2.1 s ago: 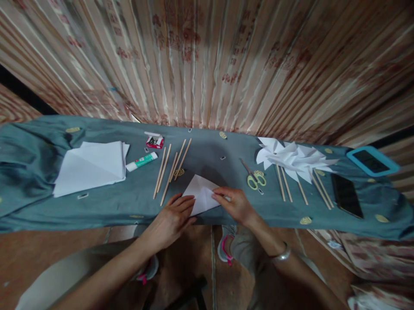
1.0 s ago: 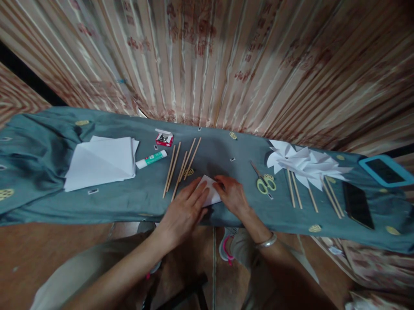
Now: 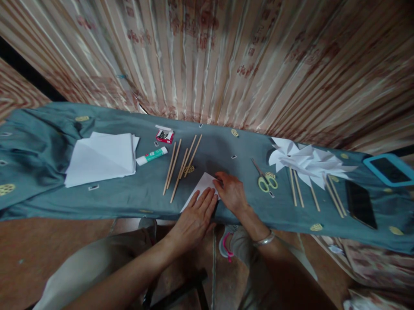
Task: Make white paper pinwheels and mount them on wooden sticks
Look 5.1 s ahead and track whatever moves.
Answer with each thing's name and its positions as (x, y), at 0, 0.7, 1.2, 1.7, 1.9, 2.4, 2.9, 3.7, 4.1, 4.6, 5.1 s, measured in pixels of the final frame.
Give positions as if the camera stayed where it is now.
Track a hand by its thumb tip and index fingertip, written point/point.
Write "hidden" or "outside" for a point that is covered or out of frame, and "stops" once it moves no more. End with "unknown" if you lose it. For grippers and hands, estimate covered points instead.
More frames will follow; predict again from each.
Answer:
left hand: (214, 221)/(218, 197) (215, 222)/(218, 197) (216, 223)/(217, 199) (215, 224)/(215, 199) (210, 223)/(212, 198) (207, 225)/(209, 200) (207, 225)/(214, 204) (185, 227)/(195, 210) (176, 232)/(187, 213) (175, 231)/(187, 213) (179, 227)/(183, 201)
right hand: (215, 181)/(213, 176) (215, 179)/(213, 176) (213, 186)/(206, 181) (211, 188)/(204, 180) (209, 188)/(204, 180) (212, 197)/(208, 182) (222, 195)/(222, 179) (239, 193)/(238, 178) (243, 193)/(238, 178) (230, 190)/(226, 179) (229, 187)/(224, 186)

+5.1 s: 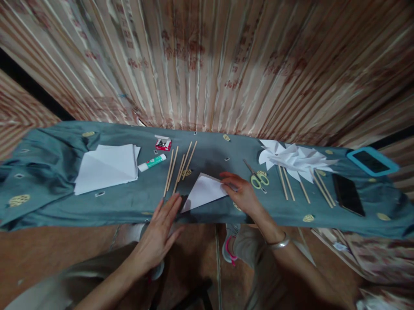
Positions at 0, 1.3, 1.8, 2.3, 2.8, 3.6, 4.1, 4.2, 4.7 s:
creased white paper square: (205, 190) (198, 167) (190, 162) (185, 155) (197, 154) (174, 152) (183, 152) stops
scissors with pale green handles: (256, 177) (254, 173) (251, 177) (216, 167) (216, 168) (208, 199) (207, 194) stops
left hand: (180, 224)/(182, 199) (198, 182)/(196, 179) (190, 170)/(185, 166) (189, 168)/(184, 162) (204, 164)/(198, 158) (186, 161)/(178, 152) (193, 164)/(187, 155) stops
right hand: (223, 185)/(219, 184) (255, 176)/(253, 168) (253, 182)/(254, 180) (216, 169)/(215, 167) (207, 165)/(212, 162) (203, 208)/(199, 202) (202, 198)/(198, 198) stops

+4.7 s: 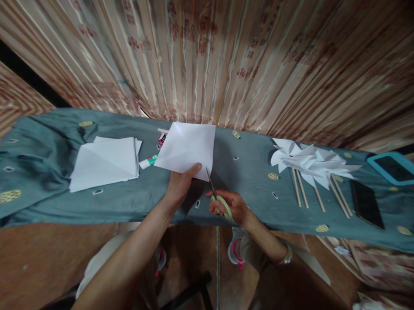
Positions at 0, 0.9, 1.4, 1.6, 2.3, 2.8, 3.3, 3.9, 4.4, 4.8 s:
scissors with pale green handles: (217, 196) (215, 196) (215, 195) (215, 195) (215, 196) (213, 194) (211, 194) stops
left hand: (200, 164)/(193, 152) (201, 165)/(195, 153) (201, 165)/(195, 154) (201, 165)/(195, 154) (201, 164)/(195, 154) (202, 170)/(197, 162) (204, 172)/(201, 174) stops
right hand: (211, 203)/(204, 199) (209, 203)/(204, 198) (209, 203)/(204, 199) (209, 203)/(204, 199) (209, 203)/(203, 199) (207, 201)/(203, 198) (205, 199)/(201, 197) (203, 201)/(198, 196) stops

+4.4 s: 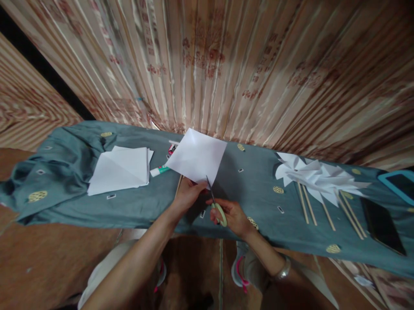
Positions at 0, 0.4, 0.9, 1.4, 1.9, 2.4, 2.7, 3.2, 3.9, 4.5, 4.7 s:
creased white paper square: (197, 157) (198, 159) (199, 160) (202, 160) (203, 158) (203, 158) (203, 158) (203, 160) (204, 165) stops
left hand: (209, 182)/(207, 183) (209, 182)/(207, 183) (207, 178)/(205, 178) (207, 179)/(205, 177) (208, 178)/(206, 179) (208, 178)/(206, 178) (208, 178)/(206, 178) (207, 175)/(203, 173) stops

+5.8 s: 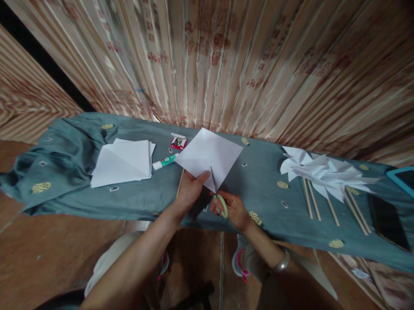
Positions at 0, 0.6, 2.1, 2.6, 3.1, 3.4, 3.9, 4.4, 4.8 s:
creased white paper square: (210, 158) (210, 159) (211, 158) (219, 158) (217, 160) (217, 160) (213, 161) (210, 161) (216, 161)
green and white glue stick: (166, 161) (166, 161) (166, 161) (168, 160) (160, 155) (157, 157) (165, 177) stops
white paper sheet: (129, 159) (129, 159) (129, 159) (141, 145) stops
left hand: (211, 172)/(208, 170) (212, 173)/(209, 175) (210, 169)/(208, 171) (165, 162)/(158, 151) (157, 161)/(156, 156) (154, 162)/(153, 155) (214, 184)/(215, 174) (206, 181)/(200, 170) (159, 165)/(149, 145)

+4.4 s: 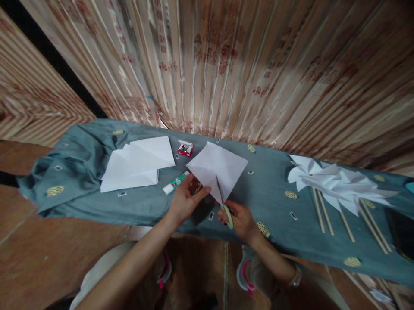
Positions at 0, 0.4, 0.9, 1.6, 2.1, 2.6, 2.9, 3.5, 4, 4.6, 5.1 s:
creased white paper square: (217, 169) (223, 169) (221, 170) (220, 172) (213, 171) (204, 171) (207, 170) (211, 167) (210, 166) (205, 168) (210, 168)
scissors with pale green handles: (224, 205) (225, 204) (223, 206) (224, 207) (218, 208) (212, 207) (214, 204) stops
white paper sheet: (150, 154) (151, 154) (143, 156) (141, 166) stops
left hand: (213, 190)/(207, 177) (166, 171)/(157, 151) (143, 171)/(151, 165) (148, 187)/(148, 174) (212, 192)/(210, 176) (206, 185)/(205, 183) (209, 186)/(207, 186) (211, 184)/(207, 186) (211, 184)/(208, 186) (208, 177)/(205, 175) (207, 177)/(206, 178)
right hand: (214, 213)/(218, 213) (216, 210)/(214, 205) (215, 213)/(213, 206) (215, 216)/(214, 208) (208, 216)/(213, 216) (203, 216)/(209, 218) (206, 208)/(208, 214) stops

